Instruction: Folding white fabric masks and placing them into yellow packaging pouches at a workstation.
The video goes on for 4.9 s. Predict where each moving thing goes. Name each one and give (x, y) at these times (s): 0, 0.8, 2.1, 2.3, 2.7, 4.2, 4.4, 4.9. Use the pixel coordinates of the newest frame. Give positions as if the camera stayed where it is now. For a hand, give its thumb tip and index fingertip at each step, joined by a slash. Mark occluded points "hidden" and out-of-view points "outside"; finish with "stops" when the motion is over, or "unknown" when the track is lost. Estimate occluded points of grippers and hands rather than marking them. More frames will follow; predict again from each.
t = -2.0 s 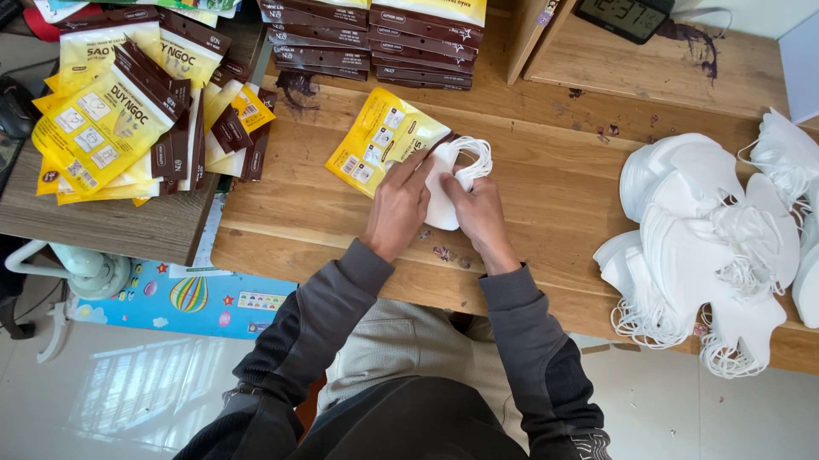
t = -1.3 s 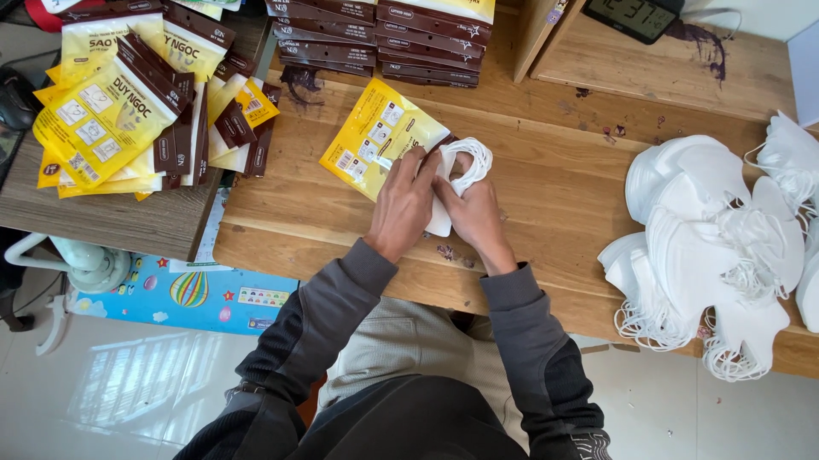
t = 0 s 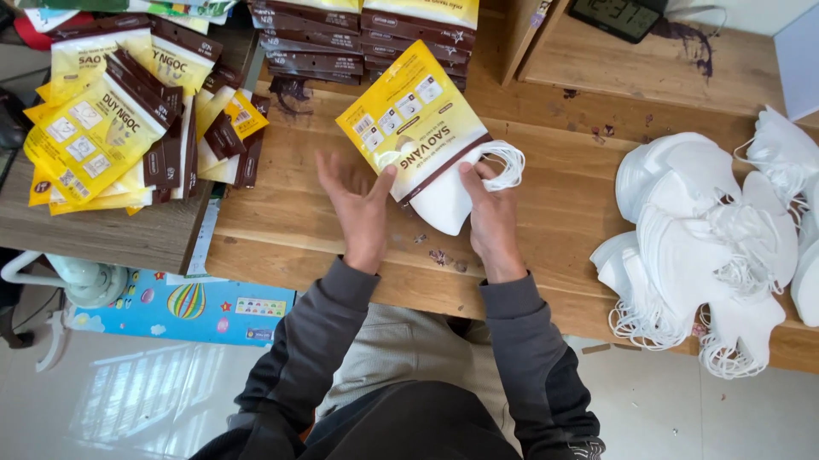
yellow Sao Vang pouch: (412, 121) (411, 123) (430, 138) (436, 142) (433, 151) (435, 150) (443, 154) (443, 150)
left hand: (397, 168)/(316, 152) (432, 180)/(403, 154) (443, 192)/(416, 168) (451, 195)/(421, 167) (445, 196)/(417, 165) (434, 203)/(404, 162) (444, 209)/(412, 164) (447, 209)/(416, 168)
right hand: (461, 163)/(459, 160) (459, 168)/(459, 164) (453, 182)/(453, 178) (451, 179)/(453, 174) (473, 185)/(474, 187) (501, 208)/(520, 162) (490, 186)/(484, 193) (489, 184)/(482, 197)

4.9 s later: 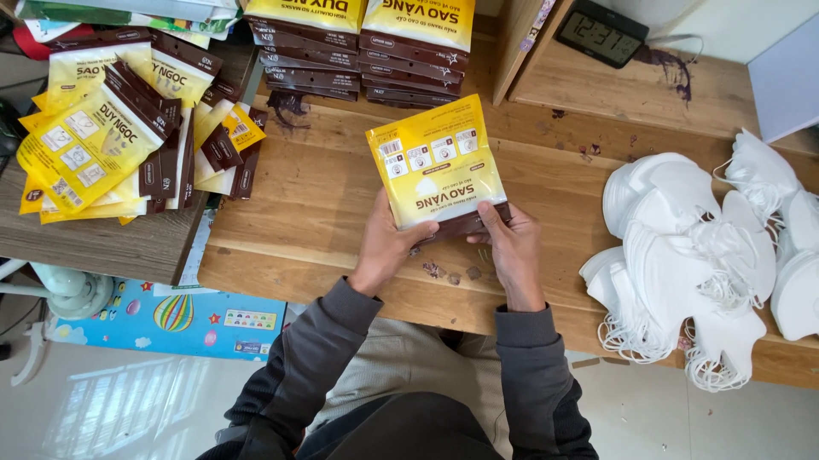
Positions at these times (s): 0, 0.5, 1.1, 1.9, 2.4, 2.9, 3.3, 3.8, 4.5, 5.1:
yellow Sao Vang pouch: (438, 166) (439, 171) (438, 173) (436, 172) (439, 174) (447, 177) (463, 161) (424, 186) (389, 86) outside
left hand: (441, 222)/(411, 182) (442, 224)/(414, 186) (441, 223)/(412, 189) (437, 222)/(411, 190) (439, 228)/(411, 190) (438, 235)/(414, 190) (441, 245)/(395, 181) (362, 205)/(383, 186) (323, 56)/(314, 42) (275, 19)/outside
right hand: (482, 199)/(475, 211) (482, 199)/(476, 216) (458, 210)/(459, 213) (462, 212)/(462, 214) (452, 214)/(454, 213) (449, 214)/(459, 212) (467, 233)/(473, 222) (468, 223)/(480, 198) (421, 94)/(458, 55) outside

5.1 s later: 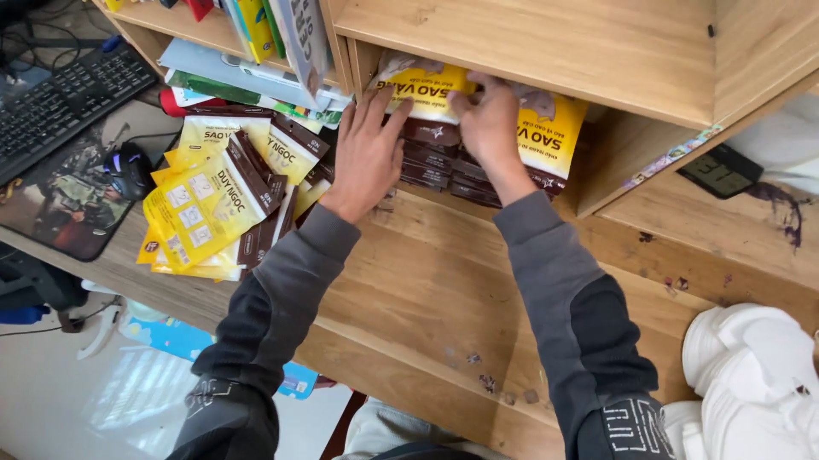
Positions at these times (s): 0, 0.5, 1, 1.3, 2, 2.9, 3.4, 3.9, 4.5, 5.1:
yellow Sao Vang pouch: (425, 97) (406, 97) (416, 100) stops
yellow Duy Ngoc pouch: (211, 202) (211, 202) (202, 205) (200, 200) (388, 315) (337, 306) stops
stack of white masks: hidden hidden hidden hidden hidden hidden outside (585, 357) (558, 374) (561, 360)
left hand: (390, 137)/(407, 99) (386, 147)/(408, 116) (266, 221)/(242, 188) (241, 224)/(236, 217) (432, 393)/(438, 358) outside (578, 385)/(584, 386) (582, 375)/(591, 350) (572, 350)/(584, 345) (569, 333)/(591, 321)
right hand: (449, 93)/(462, 77) (441, 91)/(417, 74) (438, 204)/(425, 193) (510, 352)/(496, 341) (556, 452)/(549, 426) outside outside (564, 394)/(569, 394) (591, 388)/(586, 389) outside

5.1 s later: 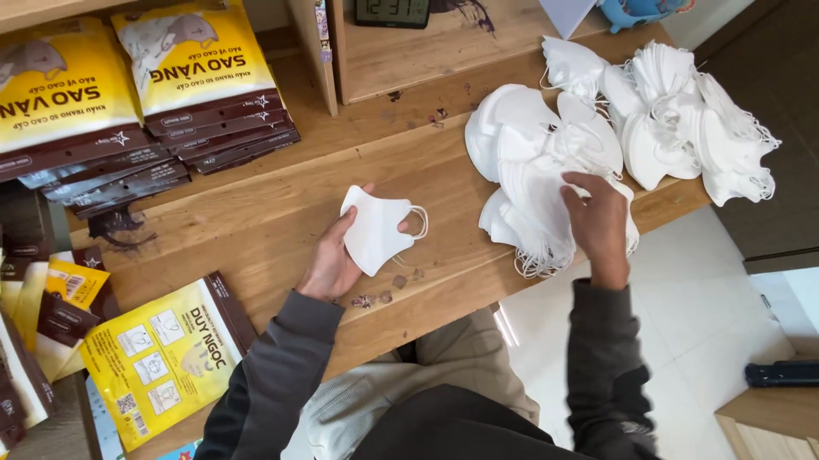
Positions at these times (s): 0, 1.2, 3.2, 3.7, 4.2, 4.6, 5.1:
left hand: (360, 205)/(377, 182) (353, 210)/(378, 201) (357, 211)/(380, 197) (367, 206)/(378, 201) (370, 208)/(381, 210) (370, 199)/(378, 200) (373, 215)/(390, 201)
right hand: (563, 191)/(561, 175) (369, 211)/(383, 209) outside unknown

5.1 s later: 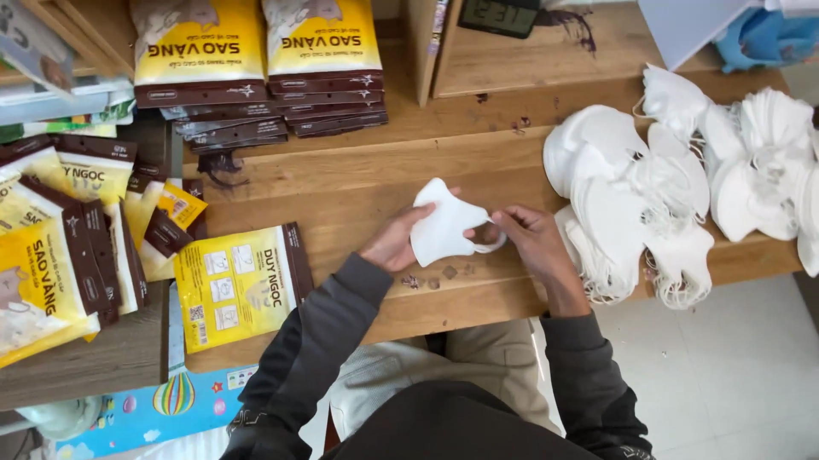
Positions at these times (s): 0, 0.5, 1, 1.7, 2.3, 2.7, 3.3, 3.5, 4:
stack of white masks: (444, 224) (443, 226) (442, 221) (438, 214) (426, 216) (434, 215) (434, 212) (433, 208) (438, 212)
white folded mask: hidden hidden hidden (628, 216) (446, 223) (438, 215) hidden hidden hidden
left hand: (448, 204)/(464, 196) (436, 200)/(464, 194) (425, 185)/(458, 181) (416, 178)/(446, 172) (417, 178)/(440, 176) (410, 178)/(444, 183) (430, 187)/(441, 182) (425, 184)/(436, 177) (427, 190)/(449, 177)
right hand: (490, 214)/(484, 222) (463, 214)/(458, 203) (559, 219)/(553, 199) (633, 200)/(650, 188) (442, 211)/(453, 200) (438, 200)/(454, 194) (453, 203)/(458, 191) (483, 207)/(481, 193) (491, 208)/(492, 173)

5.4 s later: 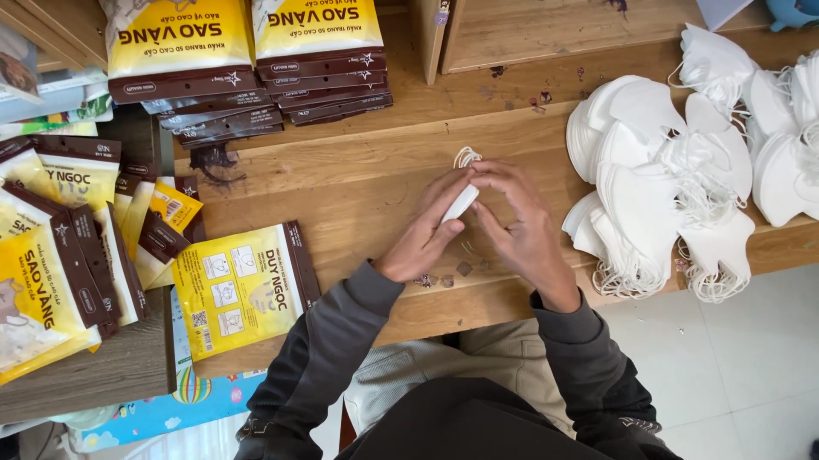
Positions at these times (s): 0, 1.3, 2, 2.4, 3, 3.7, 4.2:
stack of white masks: (459, 202) (454, 209) (446, 203) (436, 195) (440, 198) (446, 215) (451, 216)
white folded mask: hidden hidden hidden (637, 197) (671, 195) (454, 214) (454, 216)
left hand: (462, 223)/(476, 174) (446, 186)/(470, 170) (441, 179)/(457, 167) (425, 168)/(439, 162) (431, 171)/(444, 165) (406, 168)/(464, 176) (416, 175)/(469, 186)
right hand: (470, 203)/(468, 181) (532, 187)/(519, 174) (491, 197)/(495, 167) (646, 189)/(646, 167) (686, 172)/(697, 163) (458, 180)/(460, 174) (455, 184)/(461, 174)

